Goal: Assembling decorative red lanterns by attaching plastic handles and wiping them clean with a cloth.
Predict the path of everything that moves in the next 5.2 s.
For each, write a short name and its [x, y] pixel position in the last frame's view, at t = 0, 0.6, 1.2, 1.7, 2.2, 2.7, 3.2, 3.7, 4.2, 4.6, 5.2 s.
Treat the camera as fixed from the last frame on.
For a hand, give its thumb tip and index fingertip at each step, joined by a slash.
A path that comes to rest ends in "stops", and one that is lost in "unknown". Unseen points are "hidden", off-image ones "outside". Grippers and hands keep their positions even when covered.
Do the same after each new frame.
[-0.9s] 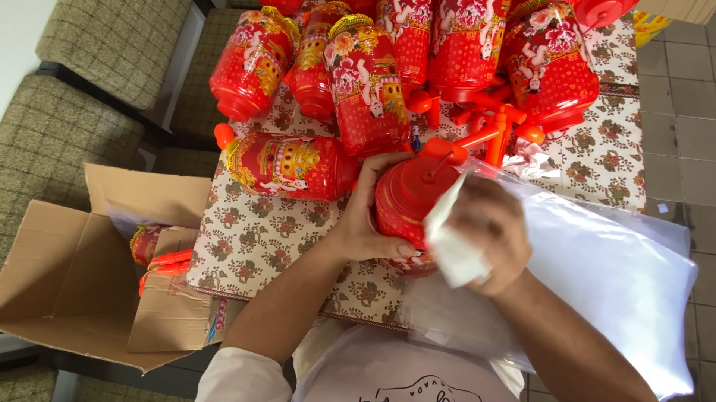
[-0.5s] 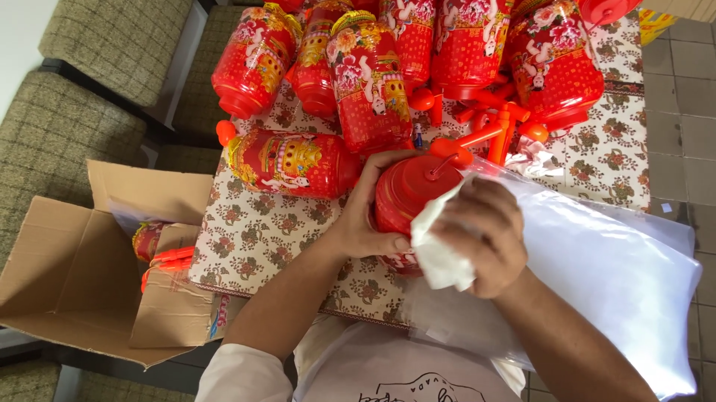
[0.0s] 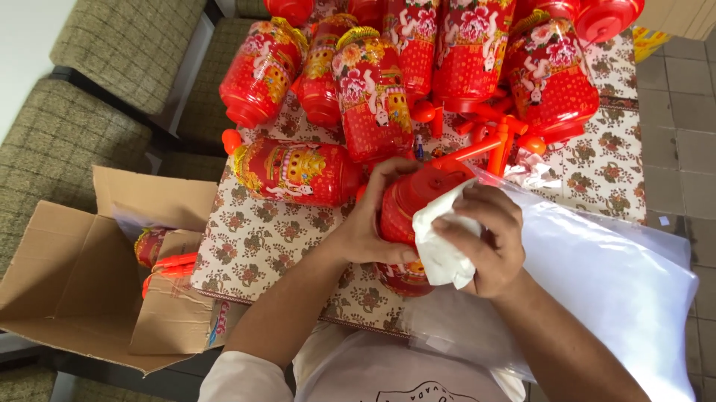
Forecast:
red decorated lantern with plastic handle: [416, 223] [411, 222] [410, 222] [408, 225] [410, 227] [408, 227] [407, 225] [407, 224] [407, 229] [399, 232] [403, 223]
white wiping cloth: [444, 240] [439, 243] [444, 236] [436, 240] [452, 219] [448, 220] [442, 229] [439, 231] [449, 222] [432, 229] [444, 216]
left hand: [418, 264]/[417, 157] [421, 257]/[420, 165] [423, 252]/[422, 164] [412, 248]/[417, 166] [418, 250]/[415, 167] [424, 250]/[416, 165] [415, 247]/[416, 162] [422, 249]/[413, 163] [411, 240]/[418, 164] [395, 234]/[414, 158] [417, 246]/[409, 159]
right hand: [438, 271]/[435, 225] [446, 280]/[433, 226] [452, 274]/[440, 218] [447, 272]/[432, 225] [467, 243]/[447, 198] [461, 248]/[444, 201] [455, 264]/[436, 214] [451, 268]/[433, 224] [460, 256]/[442, 206] [447, 261]/[424, 220] [461, 241]/[438, 197]

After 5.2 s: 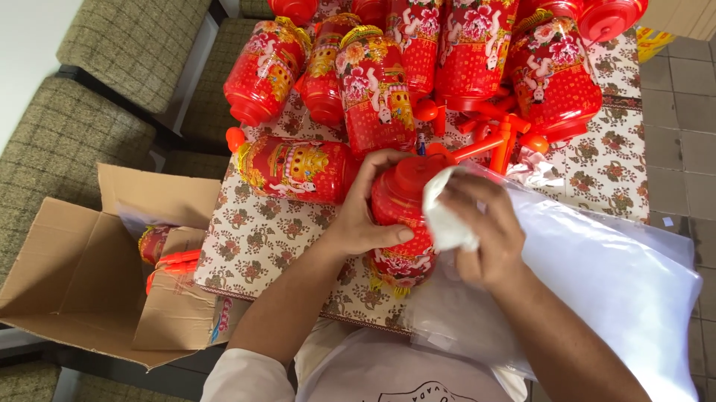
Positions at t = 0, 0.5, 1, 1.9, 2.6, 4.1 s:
white wiping cloth: [446, 212] [436, 232] [440, 225] [443, 209] [421, 218] [403, 257]
left hand: [419, 242]/[412, 156] [420, 245]/[411, 160] [419, 245]/[413, 159] [401, 229]/[400, 152] [386, 213]/[390, 145] [363, 206]/[385, 147]
right hand: [463, 236]/[440, 193] [447, 259]/[428, 221] [454, 259]/[436, 219] [460, 237]/[442, 193] [431, 246]/[412, 219] [413, 295]/[387, 266]

